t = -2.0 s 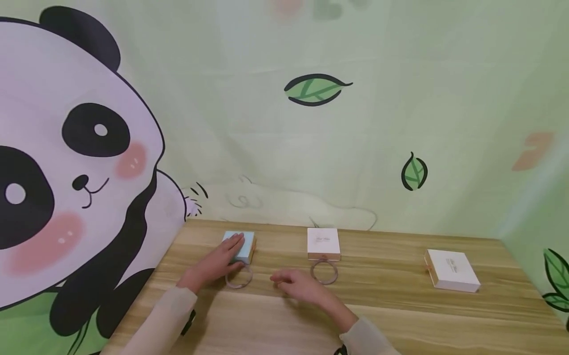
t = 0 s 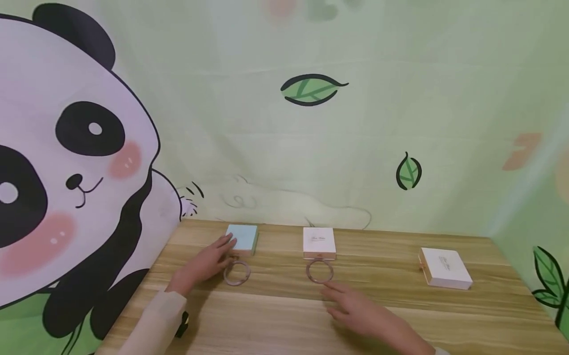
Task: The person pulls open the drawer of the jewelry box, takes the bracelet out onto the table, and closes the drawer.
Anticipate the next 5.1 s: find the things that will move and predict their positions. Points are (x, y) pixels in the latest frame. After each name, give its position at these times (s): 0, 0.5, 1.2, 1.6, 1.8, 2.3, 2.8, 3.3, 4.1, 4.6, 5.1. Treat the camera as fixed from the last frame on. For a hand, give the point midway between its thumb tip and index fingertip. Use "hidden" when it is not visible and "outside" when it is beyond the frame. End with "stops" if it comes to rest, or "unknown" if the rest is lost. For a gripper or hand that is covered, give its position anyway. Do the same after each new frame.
left hand: (235, 243) (237, 244) (233, 238) (228, 246) (231, 246) (212, 251) (219, 290) (265, 308) (323, 311) (346, 312) (381, 320)
right hand: (317, 288) (327, 287) (334, 288) (339, 287) (341, 287) (345, 288) (355, 291) (368, 291) (405, 283) (414, 284) (431, 285)

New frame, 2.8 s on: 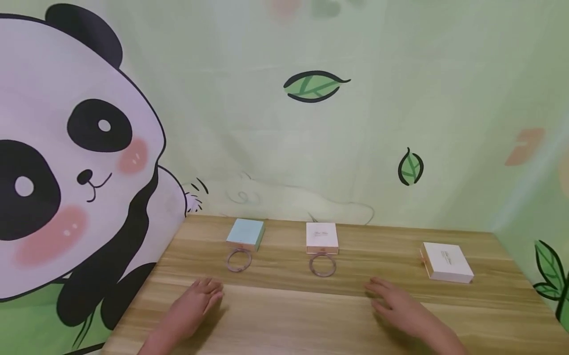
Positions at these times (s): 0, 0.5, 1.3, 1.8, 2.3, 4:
left hand: (225, 283) (269, 301) (326, 304) (348, 304) (383, 312) (434, 280)
right hand: (357, 285) (370, 285) (407, 277) (416, 278) (432, 279) (456, 291)

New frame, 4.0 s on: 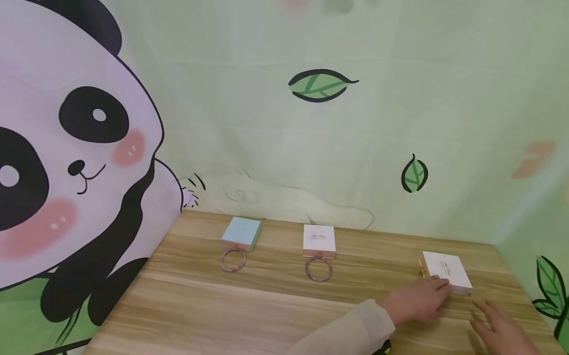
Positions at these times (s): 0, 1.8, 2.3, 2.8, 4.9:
white jewelry box: (445, 273) (427, 267) (427, 264) (421, 262) (417, 263)
left hand: (431, 290) (426, 267) (430, 270) (421, 270) (417, 260)

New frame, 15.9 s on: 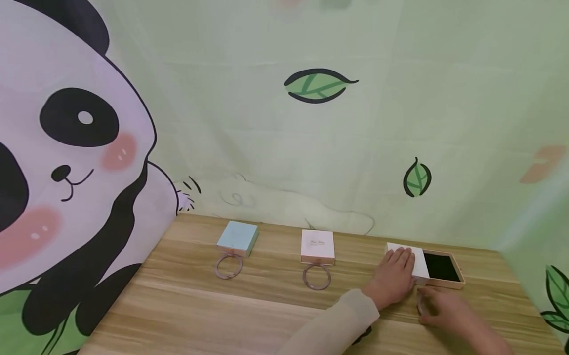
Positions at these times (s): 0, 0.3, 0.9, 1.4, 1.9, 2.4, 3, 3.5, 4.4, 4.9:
right hand: (404, 294) (403, 296) (402, 296) (400, 294) (431, 273) (441, 264) stops

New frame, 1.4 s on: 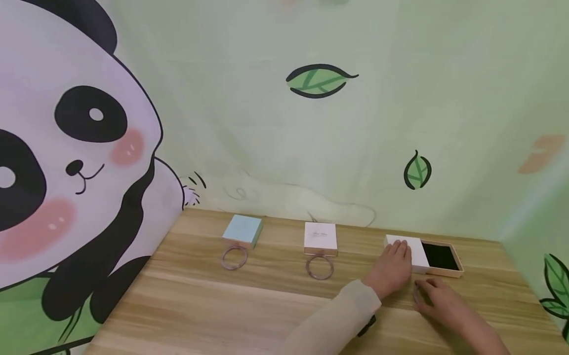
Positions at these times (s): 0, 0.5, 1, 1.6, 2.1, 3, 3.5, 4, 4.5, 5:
right hand: (400, 284) (431, 264) (441, 256) (441, 256) (440, 255) (438, 252) (439, 253) (436, 254) (432, 254) (426, 254)

